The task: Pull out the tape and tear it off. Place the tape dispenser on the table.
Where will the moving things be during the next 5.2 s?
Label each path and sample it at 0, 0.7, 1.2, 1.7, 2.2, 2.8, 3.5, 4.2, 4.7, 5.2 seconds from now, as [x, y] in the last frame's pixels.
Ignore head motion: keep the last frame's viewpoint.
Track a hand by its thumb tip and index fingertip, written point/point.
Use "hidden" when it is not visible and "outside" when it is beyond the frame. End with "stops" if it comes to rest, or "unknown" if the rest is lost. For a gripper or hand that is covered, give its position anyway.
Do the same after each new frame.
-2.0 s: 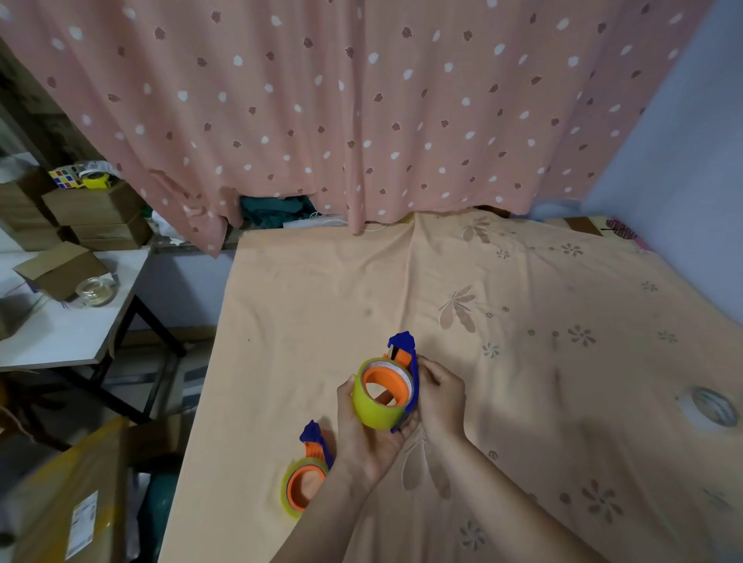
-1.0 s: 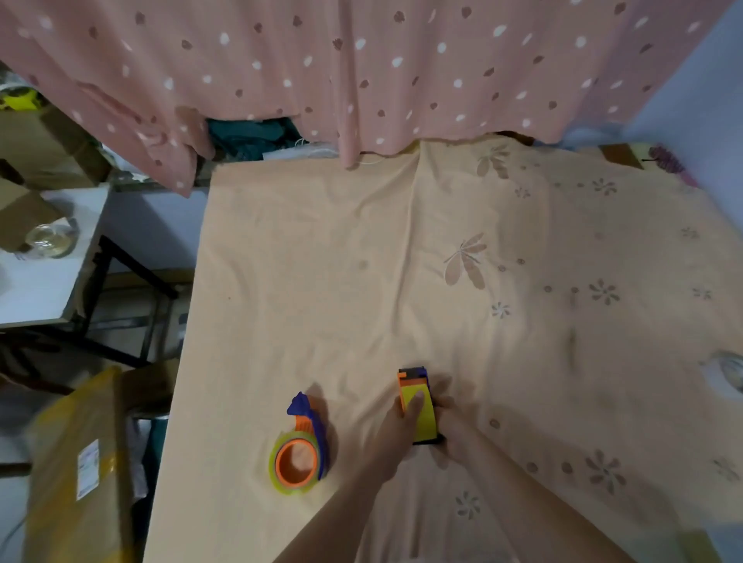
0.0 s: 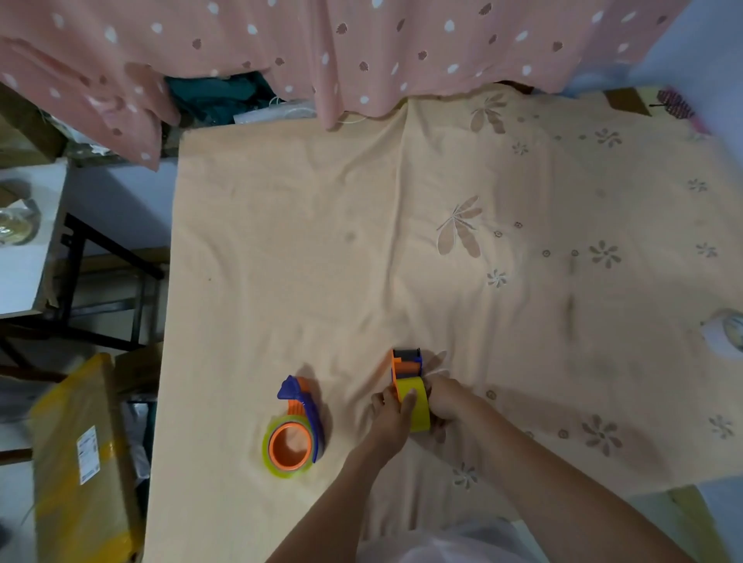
orange and blue tape dispenser with yellow tape: [294, 434] [294, 434] [295, 432] [304, 419] [336, 385] [355, 386] [360, 393] [365, 395] [363, 400] [359, 402]
left hand: [411, 390]/[398, 389] [417, 386]/[421, 393] [251, 438]/[240, 435] [256, 418]/[275, 422] [339, 413]/[339, 373] [375, 404]/[351, 352] [383, 417]/[356, 361] [381, 447]/[361, 369] [373, 459]/[361, 374] [348, 472]/[362, 381]
right hand: [417, 399]/[424, 401] [417, 379]/[420, 378] [297, 423]/[318, 418] [314, 421]/[321, 392] [364, 376]/[363, 378] [342, 388]/[346, 386] [375, 374]/[367, 387] [399, 339]/[389, 346] [388, 329]/[380, 338] [390, 322]/[394, 322]

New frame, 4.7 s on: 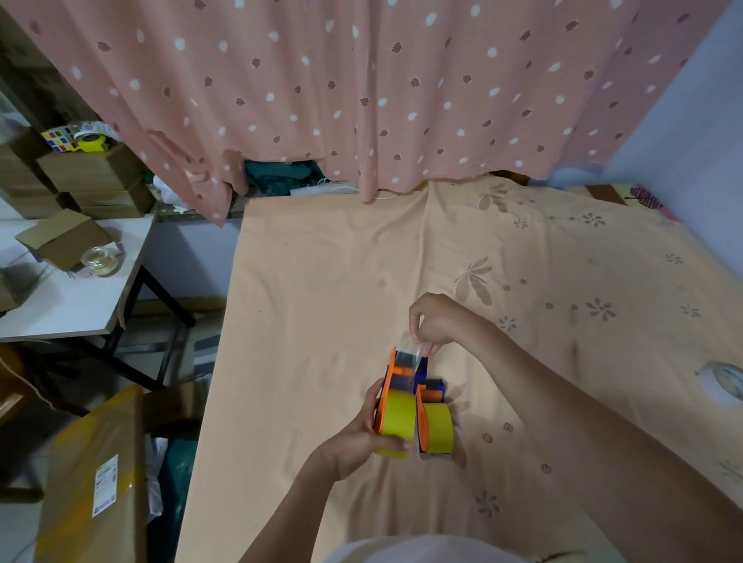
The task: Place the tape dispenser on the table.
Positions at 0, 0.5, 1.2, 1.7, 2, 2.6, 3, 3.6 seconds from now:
orange and blue tape dispenser with yellow tape: [398, 403] [395, 401] [376, 402] [370, 375] [370, 374] [364, 364] [359, 355] [367, 355]
left hand: [408, 449]/[397, 378] [389, 454]/[399, 382] [362, 421]/[392, 400] [348, 397]/[393, 381] [347, 384]/[390, 378] [334, 354]/[383, 364] [328, 349]/[378, 353] [347, 348]/[381, 346]
right hand: [423, 335]/[417, 340] [424, 330]/[429, 328] [420, 323]/[407, 327] [410, 317]/[403, 309] [412, 328]/[407, 320] [428, 319]/[423, 317] [421, 310]/[418, 307] [404, 335]/[388, 344]

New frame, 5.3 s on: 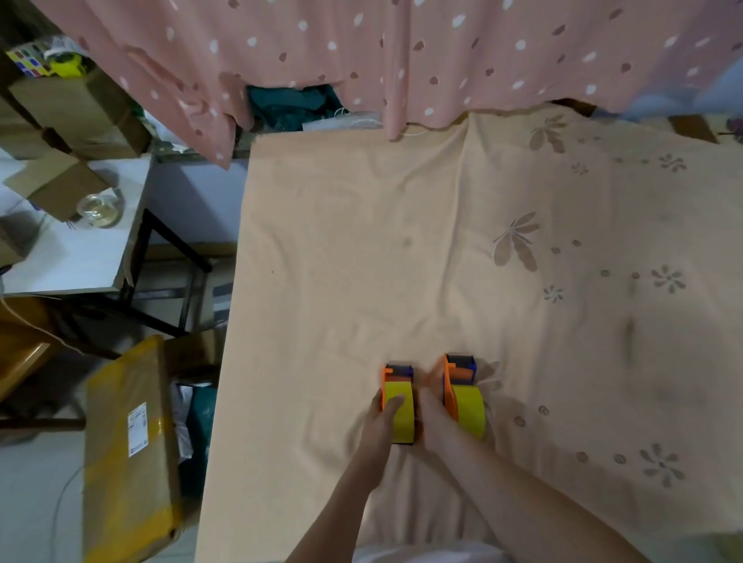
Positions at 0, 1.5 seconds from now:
left hand: [398, 399]/[404, 394] [384, 392]/[382, 385]
right hand: [408, 380]/[397, 382] [395, 385]/[405, 398]

